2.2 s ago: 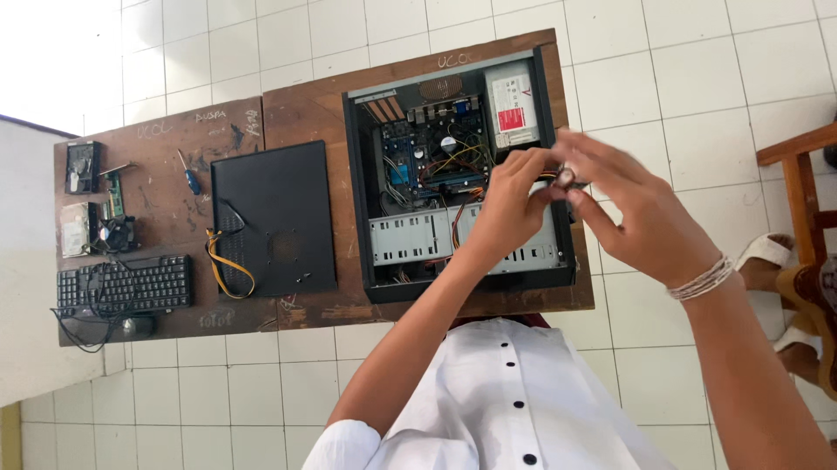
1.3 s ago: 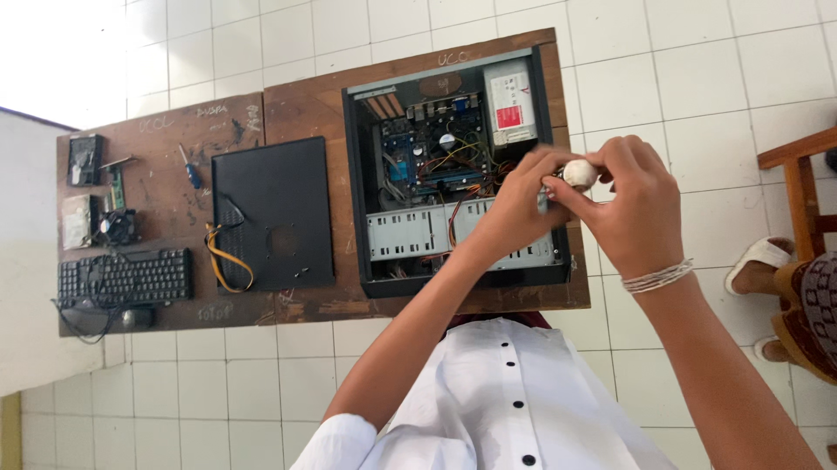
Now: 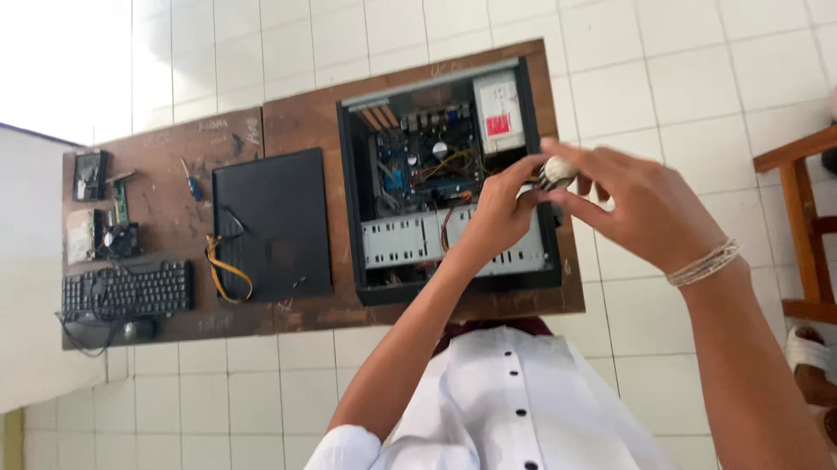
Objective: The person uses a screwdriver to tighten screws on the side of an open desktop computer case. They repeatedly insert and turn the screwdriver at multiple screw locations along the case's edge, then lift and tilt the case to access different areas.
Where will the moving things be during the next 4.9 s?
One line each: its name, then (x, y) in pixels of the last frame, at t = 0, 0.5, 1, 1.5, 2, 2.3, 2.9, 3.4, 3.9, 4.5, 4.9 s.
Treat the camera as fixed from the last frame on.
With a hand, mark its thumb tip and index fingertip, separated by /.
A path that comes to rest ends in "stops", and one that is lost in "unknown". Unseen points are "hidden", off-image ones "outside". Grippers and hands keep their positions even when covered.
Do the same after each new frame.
red, white and black flag-pattern screwdriver: (555, 172) (553, 167) (556, 175) (580, 172) (386, 304) (336, 317) (315, 314) (324, 310) (340, 305) (344, 300) (358, 301)
small metal screw: (296, 285) (296, 285) (296, 285) (296, 285) (296, 285) (314, 281) (308, 274) (301, 267) (315, 257) (306, 258) (320, 259)
left hand: (538, 186)/(555, 157) (549, 186)/(551, 152) (526, 194)/(541, 164) (437, 280)/(445, 261) (276, 324)/(274, 313) (305, 285)/(301, 278) (272, 283)/(281, 284) (268, 278)/(277, 266) (290, 263)/(296, 257) (276, 262)/(287, 258) (296, 261)/(303, 254)
right hand: (550, 196)/(541, 147) (530, 183)/(569, 154) (542, 200)/(568, 160) (617, 187)/(612, 177) (381, 324)/(377, 313) (327, 333)/(331, 322) (307, 325)/(315, 325) (314, 323)/(325, 313) (332, 319)/(340, 306) (336, 313)/(346, 301) (351, 316)/(365, 296)

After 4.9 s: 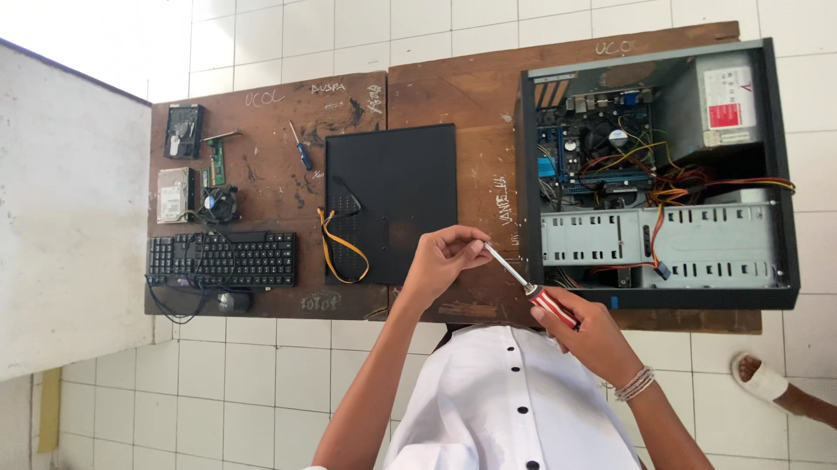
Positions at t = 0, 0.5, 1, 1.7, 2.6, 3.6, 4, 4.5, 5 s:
red, white and black flag-pattern screwdriver: (540, 296) (578, 311) (605, 327) (621, 330) outside outside outside outside outside
small metal screw: (485, 244) (529, 250) (558, 259) (582, 258) (836, 201) (784, 271) stops
left hand: (483, 244)/(489, 237) (533, 253)/(537, 242) (570, 265)/(574, 254) (596, 264)/(599, 252) (728, 245)/(731, 198) (718, 256)/(729, 198) (720, 257)/(733, 197) (725, 259)/(739, 186) (725, 264)/(748, 196)
right hand: (539, 313)/(542, 291) (577, 328)/(576, 306) (602, 345)/(598, 319) (618, 348)/(612, 324) outside outside outside outside outside

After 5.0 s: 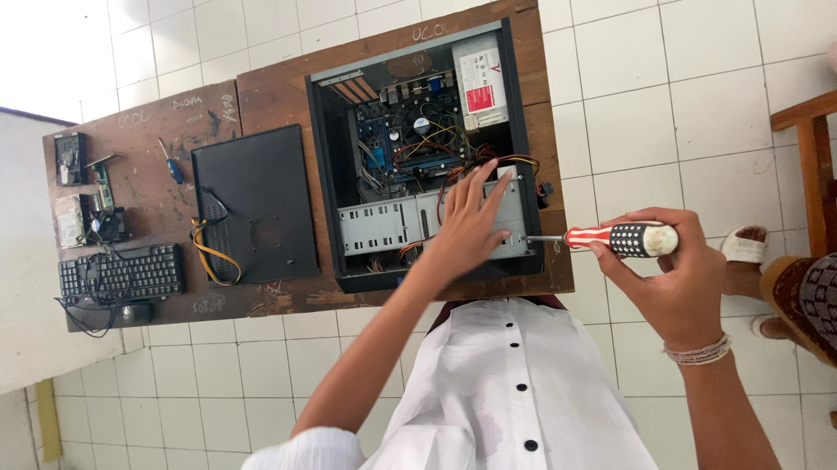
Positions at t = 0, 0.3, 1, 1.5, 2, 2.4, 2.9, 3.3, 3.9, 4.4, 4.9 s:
red, white and black flag-pattern screwdriver: (609, 239) (621, 240) (595, 243) (585, 242) (547, 231) (538, 215) (536, 221) (526, 228) (529, 233) stops
left hand: (511, 235)/(509, 172) (507, 277)/(507, 233) (508, 272)/(512, 237) (512, 272)/(512, 234) (514, 273)/(520, 238) (517, 273)/(520, 239) (541, 237)/(529, 202) (512, 238)/(525, 210) (514, 237)/(526, 207) (507, 234)/(525, 220) (518, 238)/(536, 214)
right hand: (597, 248)/(639, 217) (610, 246)/(653, 219) (579, 255)/(614, 220) (567, 256)/(599, 221) (535, 251)/(547, 213) (514, 229)/(538, 201) (506, 234)/(545, 212) (529, 252)/(512, 217) (544, 252)/(513, 221) (549, 251)/(512, 220) (539, 256)/(516, 211)

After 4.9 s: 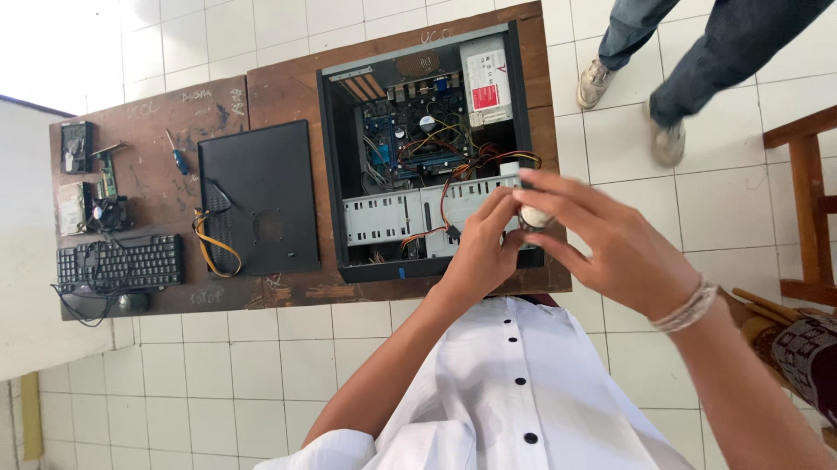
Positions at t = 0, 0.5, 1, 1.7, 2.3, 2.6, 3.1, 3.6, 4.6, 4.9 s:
red, white and black flag-pattern screwdriver: (531, 217) (533, 217) (523, 218) (534, 219) (530, 220) (527, 214) (535, 224) (604, 208) (612, 207) (618, 179)
left hand: (516, 229)/(534, 204) (520, 230)/(533, 203) (521, 228)/(528, 205) (519, 230)/(532, 208) (518, 231)/(530, 201) (529, 233)/(525, 201) (524, 231)/(528, 205) (500, 245)/(509, 230) (500, 229)/(507, 233) (438, 255)/(436, 254)
right hand: (536, 240)/(515, 196) (520, 240)/(533, 203) (517, 237)/(516, 203) (521, 237)/(522, 199) (529, 238)/(510, 195) (533, 228)/(517, 198) (539, 241)/(515, 208) (606, 216)/(622, 172) (613, 218)/(634, 172) (655, 141)/(677, 128)

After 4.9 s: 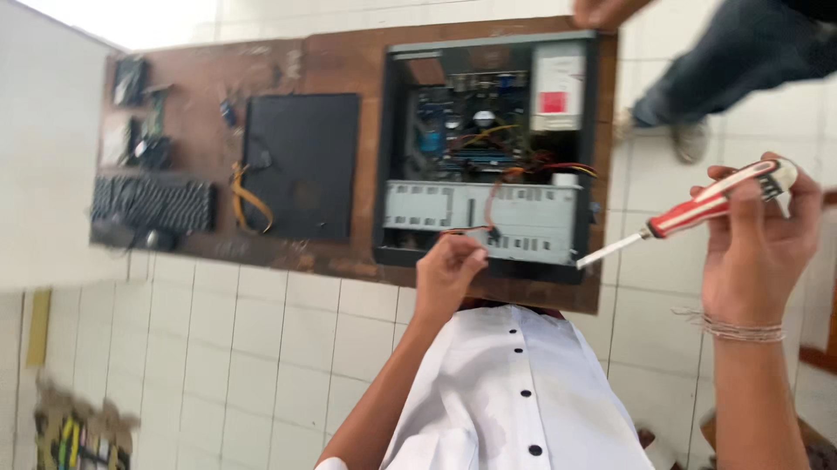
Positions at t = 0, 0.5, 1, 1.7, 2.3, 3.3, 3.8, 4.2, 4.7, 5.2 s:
red, white and black flag-pattern screwdriver: (693, 210) (413, 186) (410, 190) (457, 159) (563, 226) (667, 186) (671, 194) (674, 205) (693, 220) (659, 228)
small metal screw: hidden hidden hidden hidden hidden (523, 218) (528, 224) (534, 230) (572, 238) (584, 243)
left hand: (480, 251)/(478, 250) (367, 224)/(364, 217) (352, 235)/(352, 228) (330, 224)/(331, 217) (515, 214)/(516, 209) (518, 224)/(527, 218) (520, 232)/(529, 227) (529, 237)/(538, 231) (530, 238)/(541, 223) (535, 250)/(571, 228)
right hand: (745, 179)/(773, 169) (400, 195)/(417, 197) (404, 195)/(420, 188) (431, 167)/(439, 180) (527, 212)/(526, 223) (708, 169)/(736, 144) (705, 180)/(736, 160) (699, 191)/(734, 173) (691, 210)/(739, 190) (637, 223)/(689, 198)

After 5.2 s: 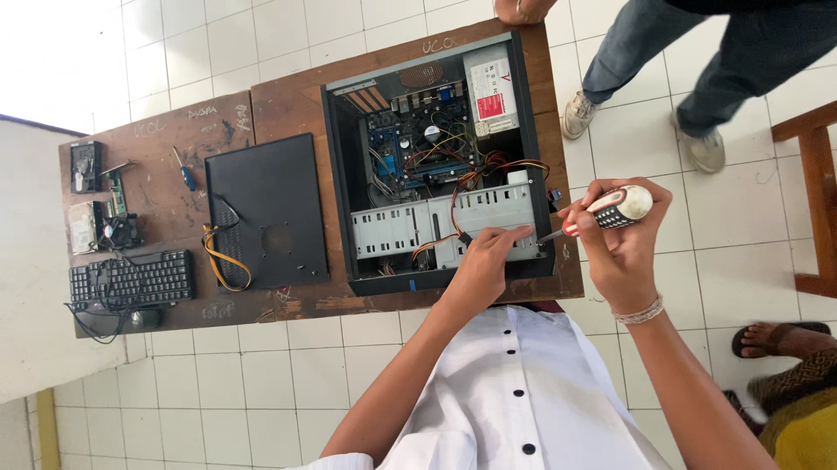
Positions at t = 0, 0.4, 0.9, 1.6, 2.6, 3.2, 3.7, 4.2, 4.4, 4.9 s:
red, white and black flag-pattern screwdriver: (603, 213) (592, 214) (610, 214) (600, 218) (586, 223) (580, 223) (584, 222) (556, 217) (548, 218) (545, 226)
left hand: (504, 253)/(531, 225) (505, 254)/(529, 227) (518, 208)/(499, 166) (514, 211)/(509, 142) (518, 208)/(515, 142) (520, 208)/(517, 143) (514, 207)/(515, 159) (545, 235)/(544, 222) (537, 238)/(539, 229) (534, 233)/(545, 211)
right hand: (582, 213)/(622, 180) (567, 214)/(605, 184) (591, 213)/(633, 182) (574, 219)/(617, 188) (558, 226)/(595, 193) (553, 226)/(590, 194) (555, 225)/(594, 195) (541, 235)/(566, 178) (550, 239)/(538, 199) (565, 246)/(538, 211)

